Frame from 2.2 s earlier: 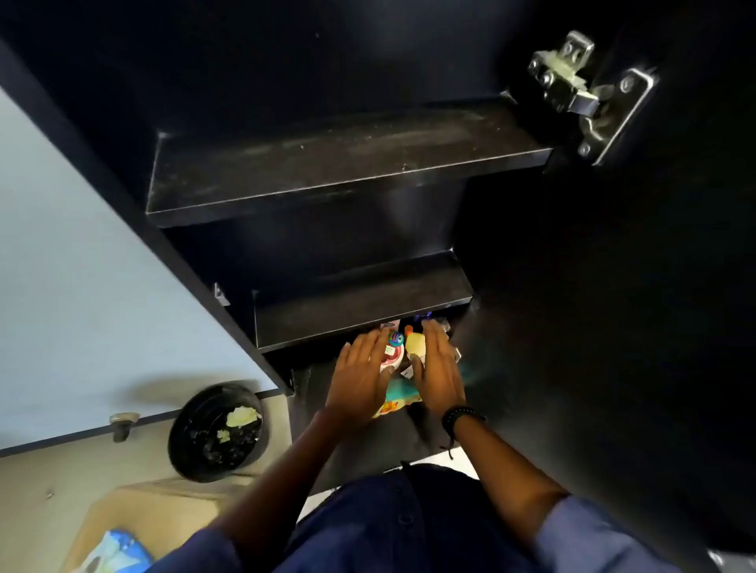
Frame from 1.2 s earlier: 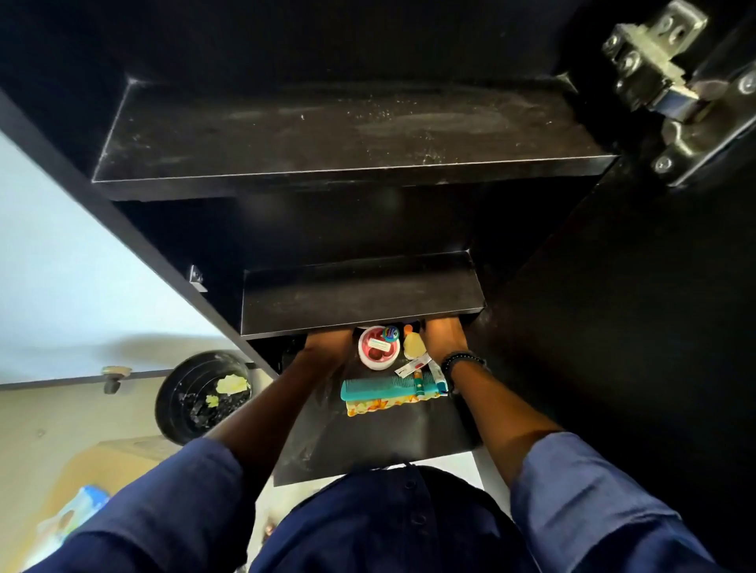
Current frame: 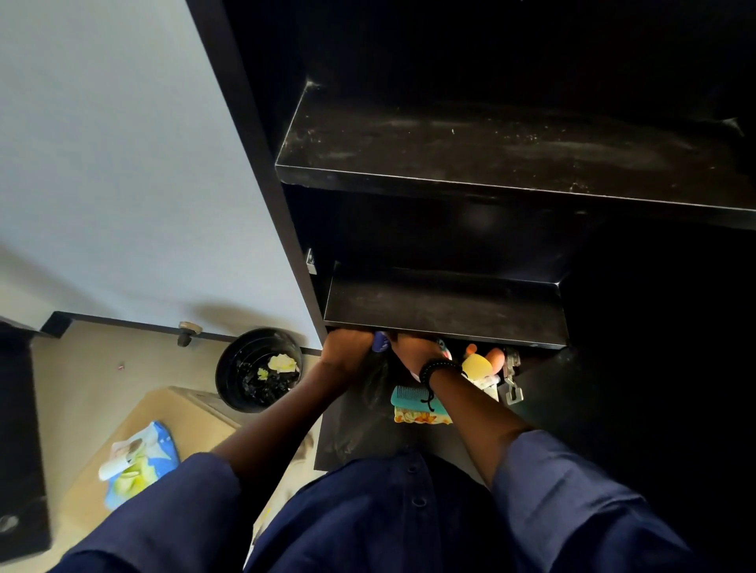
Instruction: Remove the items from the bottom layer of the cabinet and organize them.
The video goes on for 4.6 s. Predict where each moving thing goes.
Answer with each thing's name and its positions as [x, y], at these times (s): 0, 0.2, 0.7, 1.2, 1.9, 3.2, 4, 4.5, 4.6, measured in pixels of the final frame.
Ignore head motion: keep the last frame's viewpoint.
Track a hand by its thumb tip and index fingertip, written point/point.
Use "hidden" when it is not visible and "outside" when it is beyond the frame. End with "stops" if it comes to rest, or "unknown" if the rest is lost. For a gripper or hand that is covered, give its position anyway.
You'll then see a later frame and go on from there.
round white and red tub: [443, 352] [443, 352] [443, 352] [430, 365] [410, 381] [359, 361] stops
yellow tube: [476, 367] [476, 367] [476, 367] [476, 367] [476, 367] [476, 367] [447, 368] [411, 382] [401, 384]
peach tube: [495, 359] [495, 359] [495, 359] [495, 359] [495, 359] [495, 359] [495, 359] [461, 368] [453, 370]
left hand: [374, 334]/[371, 347] [368, 346]/[367, 331] [401, 402]/[407, 363] [423, 391]/[421, 346] [413, 404]/[404, 358] [366, 408]/[346, 388] [412, 405]/[415, 372] [412, 392]/[406, 376] [405, 395]/[400, 371]
right hand: [386, 332]/[393, 324] [388, 335]/[393, 328] [438, 375]/[446, 356] [437, 364]/[437, 351] [422, 373]/[417, 354] [405, 388]/[405, 366] [455, 371]/[448, 362] [479, 360]/[483, 359] [487, 366]/[487, 364]

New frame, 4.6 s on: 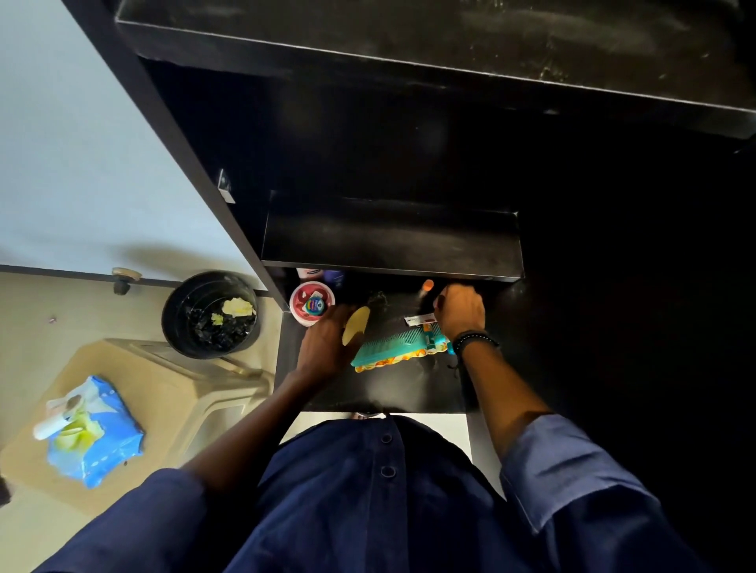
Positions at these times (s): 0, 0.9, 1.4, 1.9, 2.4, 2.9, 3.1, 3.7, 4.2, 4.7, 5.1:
yellow tube: [356, 324] [283, 328] [283, 330] stops
peach tube: [409, 307] [341, 327] [313, 334] stops
slim orange-capped bottle: [426, 287] [426, 287] [426, 287] [426, 287] [422, 291] [421, 287] [376, 290] [339, 290] stops
small green bottle with white cap: [428, 336] [428, 336] [428, 336] [428, 336] [428, 336] [428, 336] [428, 336] [428, 336] [428, 336] [417, 333] [407, 331]
left hand: [361, 335]/[355, 311] [289, 337]/[276, 323] [291, 334]/[282, 323] [295, 344]/[284, 314] [316, 329]/[310, 294] [301, 338]/[294, 301] [302, 340]/[295, 299] [299, 346]/[293, 300] [302, 349]/[297, 304] [327, 358]/[328, 313] [337, 358]/[340, 316]
right hand: [444, 301]/[444, 299] [351, 331]/[350, 311] [320, 335]/[315, 317] [313, 339]/[318, 318] [420, 296]/[422, 278] [425, 291]/[421, 291] [378, 296]/[374, 299] [337, 292]/[338, 297] [354, 304]/[349, 286] [410, 348]/[409, 323] [426, 343]/[426, 318]

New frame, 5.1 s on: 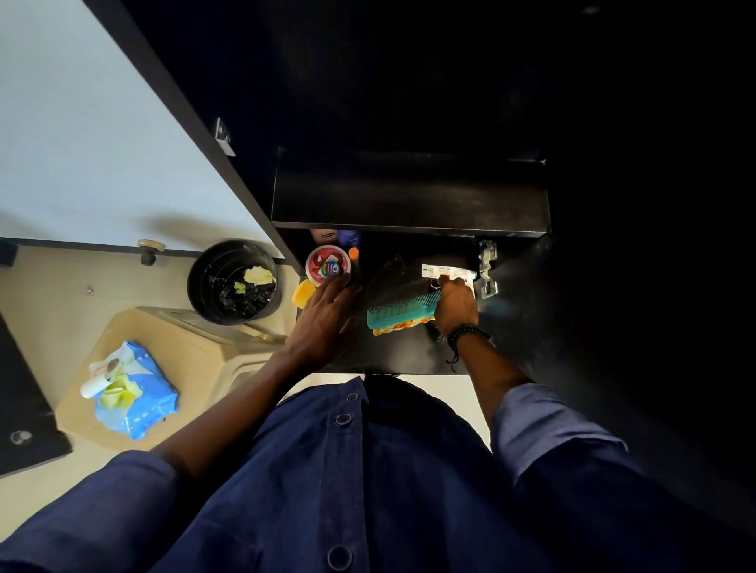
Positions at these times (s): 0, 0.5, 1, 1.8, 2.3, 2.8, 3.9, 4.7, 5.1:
small green bottle with white cap: [423, 293] [410, 290] [385, 307] [351, 298] [319, 273] hidden hidden hidden hidden
small white tube with teal cap: [468, 297] [468, 297] [468, 297] [420, 288] [389, 282] [353, 282] stops
white tube with red label: [448, 272] [448, 272] [448, 272] [448, 272] [448, 272] [448, 272] [440, 279] [364, 262] [370, 258]
left hand: [353, 320]/[356, 279] [367, 322]/[369, 281] [390, 311]/[391, 300] [355, 292]/[353, 280] [330, 273]/[329, 261] [324, 287]/[323, 270] [319, 298]/[321, 278] [307, 295]/[308, 277] [321, 276]/[328, 254]
right hand: [444, 305]/[445, 280] [409, 308]/[419, 283] [390, 331]/[388, 312] [471, 306]/[470, 293] [404, 296]/[402, 292] [368, 298]/[372, 292] [441, 287]/[434, 266] [375, 258]/[370, 256] [388, 282]/[386, 267]

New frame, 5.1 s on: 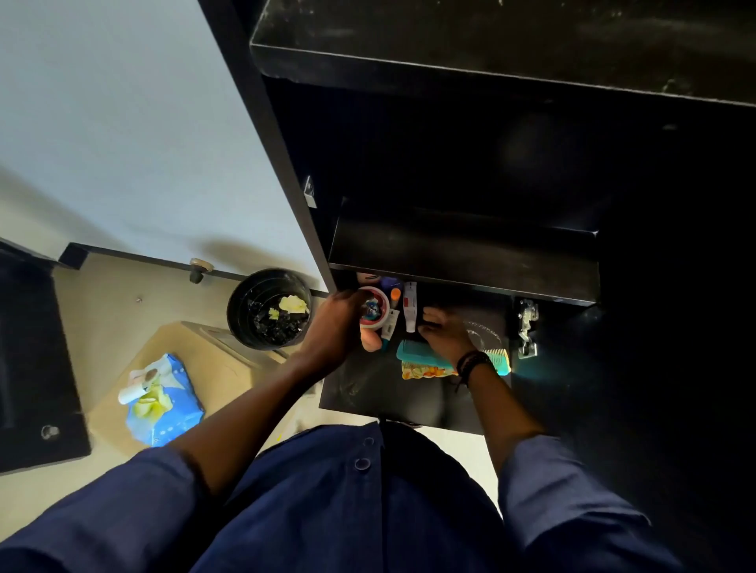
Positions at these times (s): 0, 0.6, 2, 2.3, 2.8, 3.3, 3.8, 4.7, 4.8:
bunch of teal and yellow combs: [452, 359] [453, 360] [452, 359] [434, 350] [367, 387] [359, 403] [361, 365] [352, 368] [352, 368]
left hand: [364, 318]/[373, 297] [363, 308]/[369, 295] [367, 331]/[377, 304] [380, 362]/[389, 346] [358, 419]/[363, 388] [327, 415]/[334, 387] [300, 402]/[301, 386] [201, 419]/[206, 400] [175, 431]/[180, 412]
right hand: [424, 330]/[424, 314] [443, 356]/[444, 336] [459, 370]/[458, 344] [424, 371]/[440, 359] [355, 390]/[366, 383] [363, 398]/[367, 395] [364, 369]/[369, 363] [245, 393]/[259, 375] [223, 398]/[236, 377]

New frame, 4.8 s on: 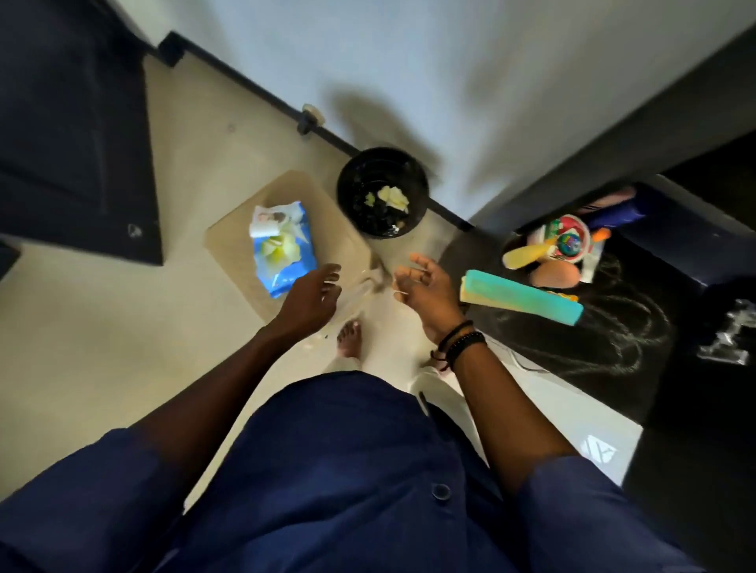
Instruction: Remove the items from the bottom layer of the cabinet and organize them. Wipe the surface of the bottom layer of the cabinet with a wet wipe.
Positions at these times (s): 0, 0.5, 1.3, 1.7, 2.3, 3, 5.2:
yellow and white wet wipe: hidden [282, 247] [274, 238] [348, 263] [532, 329] [660, 352] [677, 319]
left hand: [334, 289]/[336, 271] [272, 268]/[272, 248] [272, 254]/[274, 245] [341, 274]/[341, 262] [539, 321]/[518, 334] [706, 355]/[733, 311] outside
right hand: [397, 276]/[407, 259] [337, 286]/[346, 262] [336, 285]/[349, 269] [355, 274]/[369, 246] [562, 334]/[548, 321] [664, 355]/[681, 345] [641, 339]/[674, 318]

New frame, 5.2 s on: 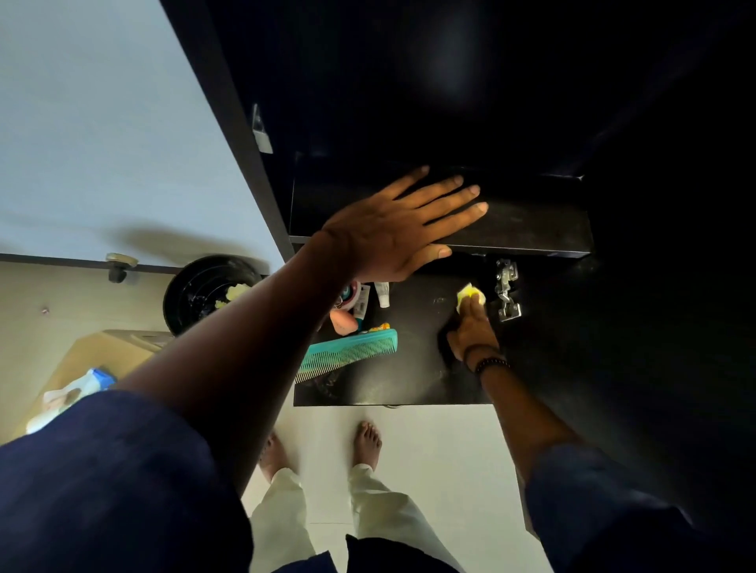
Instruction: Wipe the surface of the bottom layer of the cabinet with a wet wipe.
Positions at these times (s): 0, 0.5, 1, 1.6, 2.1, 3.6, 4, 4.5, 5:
yellow and white wet wipe: [470, 297] [468, 327] [431, 345] [421, 378] [410, 363] [471, 298] [410, 290] [406, 284] [409, 313]
right hand: [455, 328]/[471, 295] [446, 360]/[462, 329] [435, 376]/[433, 345] [416, 420]/[419, 379] [399, 418]/[414, 377] [442, 329]/[462, 303] [405, 320]/[406, 284] [399, 318]/[400, 290] [403, 335]/[406, 312]

